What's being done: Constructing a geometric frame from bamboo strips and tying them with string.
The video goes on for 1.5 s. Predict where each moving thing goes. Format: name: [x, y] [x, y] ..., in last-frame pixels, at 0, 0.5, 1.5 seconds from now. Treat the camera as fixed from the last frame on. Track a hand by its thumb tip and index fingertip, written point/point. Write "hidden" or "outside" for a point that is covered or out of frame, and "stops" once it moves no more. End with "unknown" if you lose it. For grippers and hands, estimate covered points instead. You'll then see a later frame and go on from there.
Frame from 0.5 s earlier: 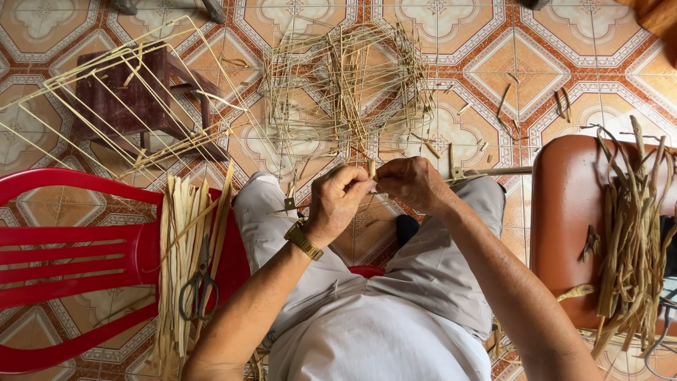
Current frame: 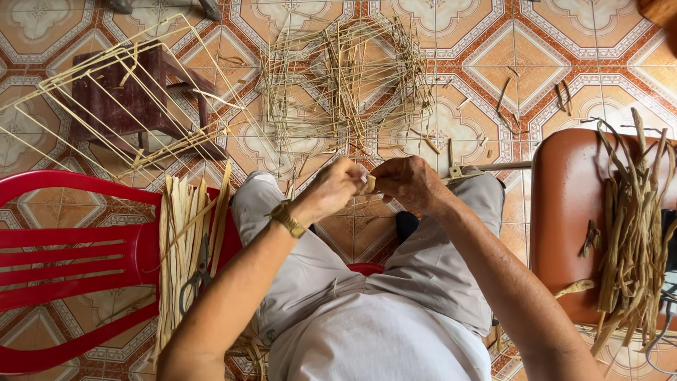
flat tan tying strip: [369, 184] [370, 186] [354, 167]
left hand: [361, 181]/[367, 180] [367, 196]/[372, 193] [324, 137]/[326, 126]

